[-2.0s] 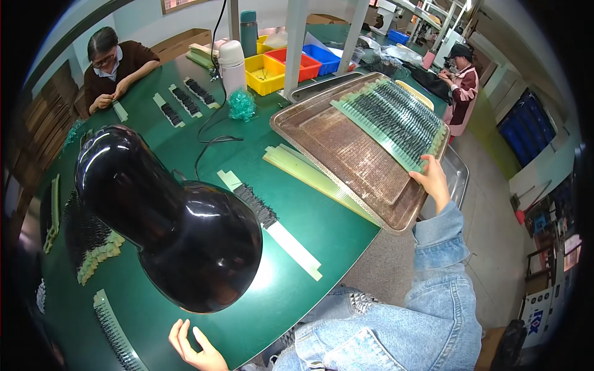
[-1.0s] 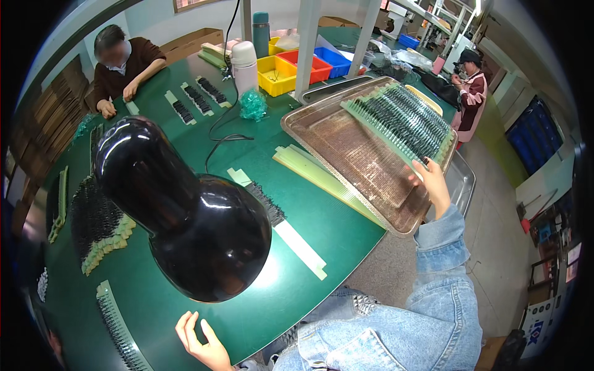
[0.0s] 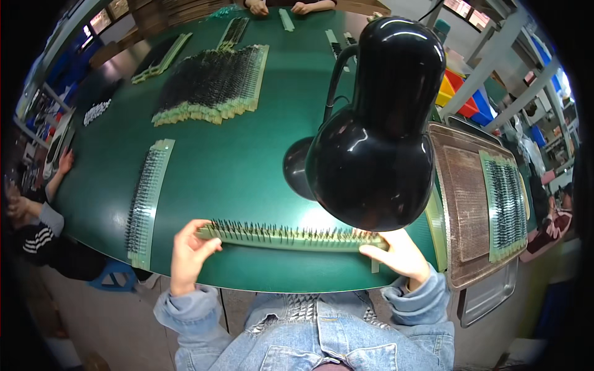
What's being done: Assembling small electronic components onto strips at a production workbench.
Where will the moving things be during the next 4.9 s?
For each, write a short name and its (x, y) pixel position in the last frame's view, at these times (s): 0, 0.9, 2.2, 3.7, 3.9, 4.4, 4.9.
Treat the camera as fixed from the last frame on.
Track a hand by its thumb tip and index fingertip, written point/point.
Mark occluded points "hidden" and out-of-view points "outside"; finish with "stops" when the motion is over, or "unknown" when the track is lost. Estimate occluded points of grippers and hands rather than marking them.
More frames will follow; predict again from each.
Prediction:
green strips with black components: (292, 237) (287, 214) (274, 193) (389, 206) stops
left hand: (218, 242)/(212, 223) (241, 224)/(235, 211) (277, 204)/(271, 181) (264, 207)/(259, 186) (265, 212)/(256, 186) stops
right hand: (361, 252)/(359, 235) (359, 266)/(372, 228) (375, 253)/(387, 219) (486, 248)/(503, 244) (485, 245)/(499, 243) (486, 241)/(498, 236) (496, 230)/(488, 229)

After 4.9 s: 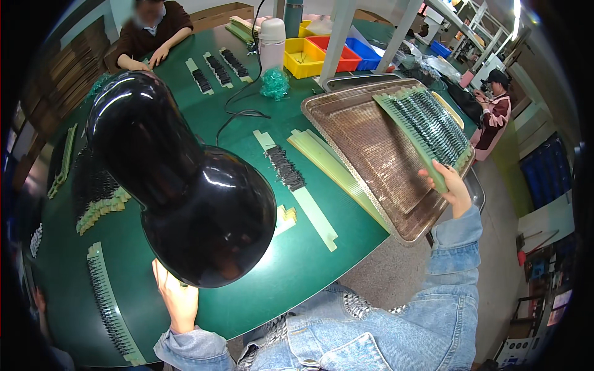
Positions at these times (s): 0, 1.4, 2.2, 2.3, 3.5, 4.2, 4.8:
green strip with black components: (411, 139) (213, 274) (206, 266) (204, 268) (212, 270) (209, 272) (215, 285)
left hand: (195, 271)/(177, 253) (184, 305)/(167, 287) (181, 297)/(167, 289) (179, 297)/(165, 288) (176, 305)/(165, 291) (177, 306)/(166, 296) (177, 314)/(174, 309)
right hand: (434, 161)/(426, 164) (289, 236)/(281, 219) (293, 234)/(292, 206) (293, 232)/(292, 206) (315, 228)/(312, 203) (300, 222)/(299, 193) (308, 215)/(303, 202)

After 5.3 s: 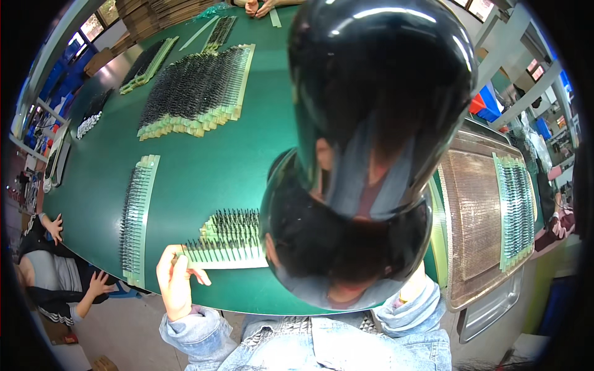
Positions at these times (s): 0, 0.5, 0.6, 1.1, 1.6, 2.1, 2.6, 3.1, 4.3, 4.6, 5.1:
green strip with black components: (232, 254) (206, 252) (203, 254) (212, 247) (250, 249) (276, 248) (306, 273) (147, 218) (144, 221) stops
green strip with black components: hidden hidden hidden hidden hidden hidden hidden (297, 233) (295, 243) (294, 246) (249, 257)
left hand: (182, 255)/(189, 250) (178, 252)/(186, 243) (182, 251)/(190, 243) (185, 231)/(186, 225) (205, 268)/(216, 236) (224, 255)/(233, 246) (240, 297)/(248, 285) (144, 264)/(140, 265) (214, 255)/(207, 241) (217, 265)/(216, 254) (182, 262)/(190, 256)
right hand: (378, 238)/(374, 242) (391, 246)/(381, 244) (391, 243)/(380, 241) (406, 222)/(399, 215) (435, 214)/(422, 208) (437, 211)/(419, 197) (421, 233)/(408, 218) (409, 222)/(394, 208) (376, 248)/(383, 232) (378, 253)/(379, 238) (382, 239)/(376, 237)

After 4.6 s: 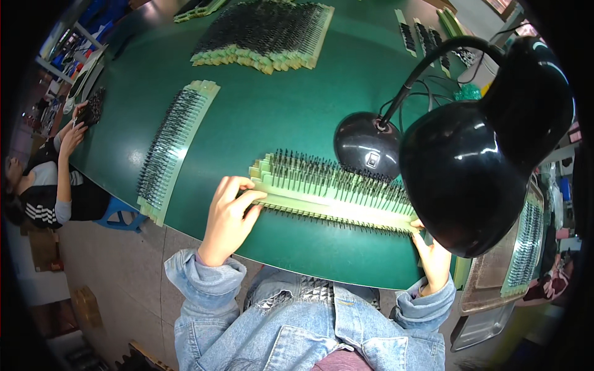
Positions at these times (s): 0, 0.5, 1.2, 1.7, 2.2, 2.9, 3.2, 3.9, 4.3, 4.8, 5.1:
green strip with black components: (334, 210) (294, 208) (264, 199) (293, 212) (321, 206) (325, 213) (307, 206) (351, 238) (309, 180) (177, 133) (160, 125)
left hand: (255, 209)/(259, 196) (225, 195)/(234, 191) (217, 185)/(229, 175) (232, 202)/(250, 186) (274, 192)/(302, 187) (294, 213)/(297, 159) (281, 203)/(277, 154) (319, 260)/(334, 224) (244, 237)/(247, 227) (170, 171)/(161, 166) (150, 160)/(139, 149)
right hand: (414, 238)/(419, 224) (427, 224)/(421, 220) (441, 230)/(434, 205) (456, 215)/(439, 205) (471, 220)/(464, 206) (480, 224)/(479, 211) (478, 226)/(473, 206) (439, 226)/(452, 208) (451, 227)/(461, 208) (446, 221)/(457, 203) (443, 223)/(455, 204)

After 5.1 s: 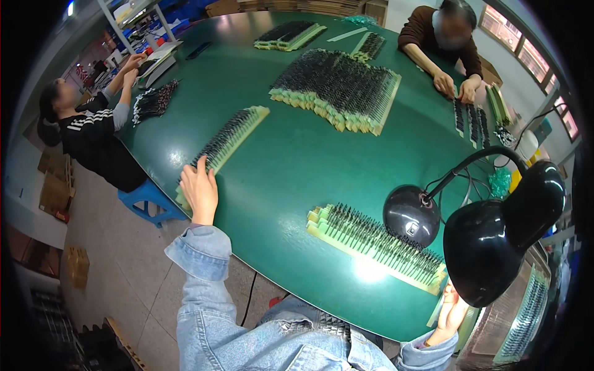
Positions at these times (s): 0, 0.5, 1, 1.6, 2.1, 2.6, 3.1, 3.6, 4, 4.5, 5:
green strip with black components: (371, 253) (368, 252) (353, 251) (325, 249) (317, 242) (328, 243) (350, 257) (364, 268) (365, 268) (364, 302) (231, 146)
left hand: (211, 171)/(203, 157) (312, 234)/(317, 214) (312, 237)/(313, 224) (289, 220)/(293, 224) (289, 217)/(296, 218) (319, 220)/(323, 208) (342, 239)/(342, 213) (346, 254)/(349, 254) (347, 255)/(346, 257) (318, 311)/(327, 303) (206, 185)/(206, 185)
right hand: (456, 291)/(470, 276) (435, 296)/(451, 278) (430, 291)/(449, 273) (442, 294)/(441, 285) (448, 300)/(441, 295) (465, 294)/(466, 282) (459, 288)/(466, 274) (472, 291)/(483, 279) (473, 290)/(482, 278) (469, 290)/(476, 277) (461, 296)/(466, 285)

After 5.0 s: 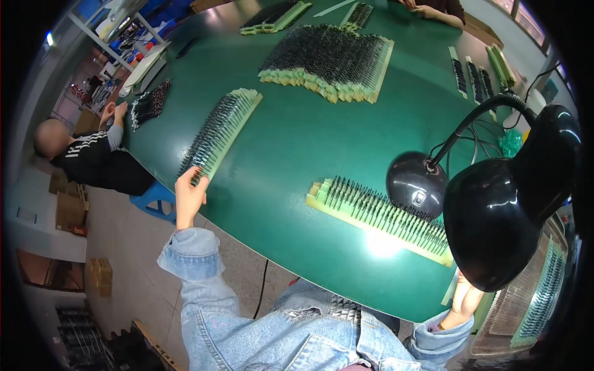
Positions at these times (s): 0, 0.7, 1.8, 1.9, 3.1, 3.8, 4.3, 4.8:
green strip with black components: (375, 227) (379, 221) (365, 222) (367, 222) (379, 245) (471, 265) (455, 267) (439, 256)
left hand: (205, 176)/(205, 176) (318, 212)/(323, 185) (291, 207)/(298, 202) (290, 205)/(296, 199) (334, 232)/(345, 217) (342, 254)/(348, 219) (313, 220)/(311, 204) unknown
right hand: (477, 272)/(482, 259) (462, 275)/(462, 263) (461, 271)/(453, 264) (461, 271)/(454, 264) (497, 270)/(500, 249) (491, 262)/(485, 249) (455, 251)/(455, 239) (433, 256)/(449, 237)

